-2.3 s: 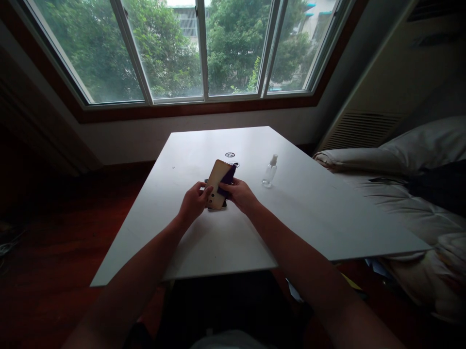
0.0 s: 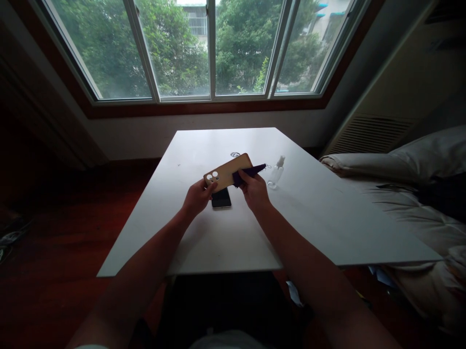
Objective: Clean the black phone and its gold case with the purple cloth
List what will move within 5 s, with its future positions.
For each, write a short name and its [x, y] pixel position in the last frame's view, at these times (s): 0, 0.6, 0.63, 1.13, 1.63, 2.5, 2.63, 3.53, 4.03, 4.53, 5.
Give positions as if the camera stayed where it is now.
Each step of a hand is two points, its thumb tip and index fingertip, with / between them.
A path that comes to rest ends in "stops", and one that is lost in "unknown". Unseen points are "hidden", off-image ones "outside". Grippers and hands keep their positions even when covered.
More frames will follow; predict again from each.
gold phone case: [228, 173] [225, 174] [226, 175] [226, 173] [221, 178] [213, 182] [213, 180] [227, 182] [239, 177] [231, 180] [223, 183]
purple cloth: [246, 174] [244, 176] [244, 176] [243, 176] [242, 177] [218, 197] [218, 197] [218, 206] [228, 190] [227, 189] [214, 196]
left hand: [217, 183]/[215, 187] [215, 184]/[213, 187] [215, 184]/[213, 187] [214, 182]/[210, 184] [206, 184]/[208, 186] [209, 178]/[215, 179] [212, 180]/[217, 179] [223, 190]/[223, 182] [229, 197]/[232, 183] [222, 189]/[228, 182] [215, 191]/[213, 191]
right hand: [240, 171]/[242, 168] [237, 173]/[239, 169] [237, 173]/[239, 169] [237, 173]/[238, 169] [227, 180]/[230, 176] [219, 197]/[210, 187] [222, 197]/[210, 187] [226, 181]/[225, 183] [240, 174]/[238, 176] [236, 179]/[234, 179] [227, 188]/[222, 186]

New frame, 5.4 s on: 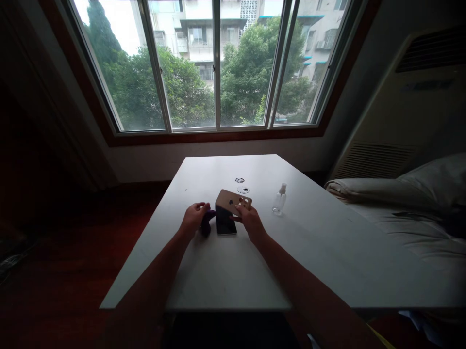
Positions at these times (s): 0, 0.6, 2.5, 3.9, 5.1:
gold phone case: [233, 203] [211, 209] [232, 215] [235, 220] [230, 221]
purple cloth: [207, 222] [203, 212] [224, 216] [228, 215] [221, 221]
left hand: [210, 204]/[208, 207] [200, 197]/[210, 198] [226, 216]/[228, 206] [233, 226]/[233, 207] [220, 213]/[223, 206]
right hand: [235, 206]/[235, 201] [220, 231]/[209, 209] [236, 210]/[235, 208] [235, 205]/[232, 209] [230, 208]/[230, 213]

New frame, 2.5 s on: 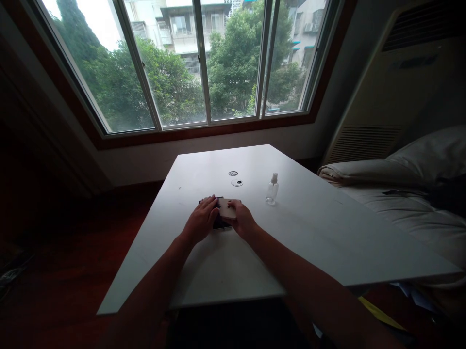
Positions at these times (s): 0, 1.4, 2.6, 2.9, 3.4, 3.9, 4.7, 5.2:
gold phone case: [225, 208] [228, 214] [223, 215] [219, 209] [217, 205] [216, 209] [216, 209] [220, 202]
purple cloth: [216, 210] [220, 209] [214, 216] [207, 208] [201, 207] stops
left hand: [218, 211]/[220, 200] [226, 219]/[225, 201] [212, 208]/[215, 201] [205, 200]/[206, 200] [199, 198]/[202, 201] [199, 197]/[203, 201] stops

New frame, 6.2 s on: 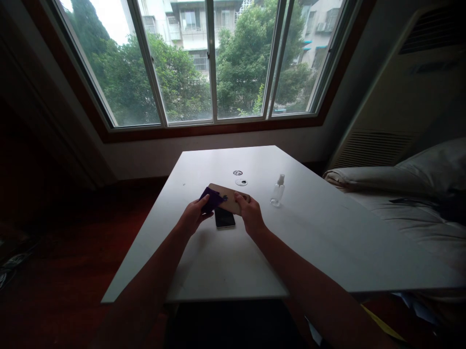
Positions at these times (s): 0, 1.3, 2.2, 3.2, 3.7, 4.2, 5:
gold phone case: [227, 199] [221, 198] [220, 214] [220, 215] [223, 212] [228, 205] [228, 206]
purple cloth: [212, 201] [205, 199] [217, 211] [217, 206] [219, 208] [219, 214] [222, 213]
left hand: [210, 196]/[213, 199] [203, 192]/[207, 195] [219, 206]/[221, 210] [217, 201]/[210, 197] [222, 207]/[223, 204] [223, 214]/[223, 210] [226, 213]/[226, 209]
right hand: [237, 193]/[235, 195] [226, 201]/[229, 194] [225, 203]/[229, 192] [227, 200]/[230, 190] [229, 197]/[234, 189] [234, 193]/[240, 186] [235, 194]/[241, 186]

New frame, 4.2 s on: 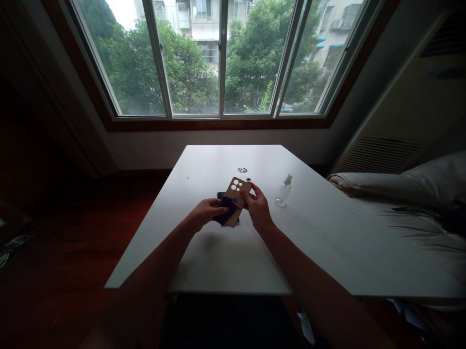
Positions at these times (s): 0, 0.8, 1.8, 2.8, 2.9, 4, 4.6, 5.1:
gold phone case: [234, 202] [235, 203] [233, 201] [216, 191] [215, 191] [228, 194] [226, 200] [227, 199]
purple cloth: [226, 209] [228, 209] [226, 211] [211, 192] [209, 191] [209, 193] [211, 199] [211, 200]
left hand: [231, 210]/[229, 206] [233, 209]/[233, 205] [232, 209]/[231, 204] [213, 189]/[211, 184] [210, 187]/[208, 183] [206, 185]/[209, 189] [214, 192]/[202, 187] [212, 189]/[213, 201]
right hand: [243, 190]/[247, 183] [244, 191]/[248, 183] [241, 192]/[244, 181] [230, 197]/[230, 201] [233, 195]/[233, 197] [250, 187]/[247, 190] [246, 189]/[243, 194] [246, 189]/[242, 193]

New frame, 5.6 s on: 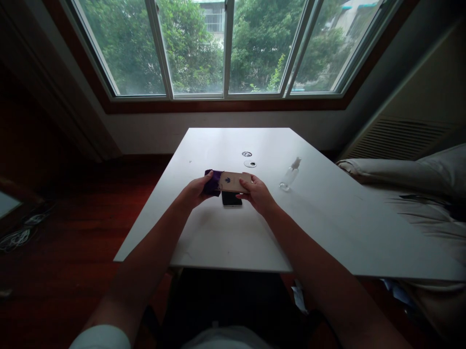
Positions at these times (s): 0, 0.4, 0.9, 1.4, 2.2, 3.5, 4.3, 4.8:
gold phone case: [229, 181] [227, 178] [226, 183] [235, 181] [236, 174] [226, 189] [234, 186] [228, 204]
purple cloth: [213, 182] [210, 177] [210, 184] [218, 186] [218, 186] [220, 192] [221, 202] [215, 187]
left hand: [214, 172]/[220, 178] [211, 168]/[216, 173] [213, 173]/[215, 178] [219, 176]/[221, 179] [223, 177]/[224, 176] [228, 186]/[228, 183] [232, 198]/[227, 188] [220, 179]/[212, 173]
right hand: [240, 179]/[242, 175] [239, 179]/[242, 172] [239, 180]/[244, 169] [224, 193]/[221, 188] [238, 177]/[239, 175] [232, 184]/[231, 178] [238, 179]/[236, 172] [228, 191]/[222, 184]

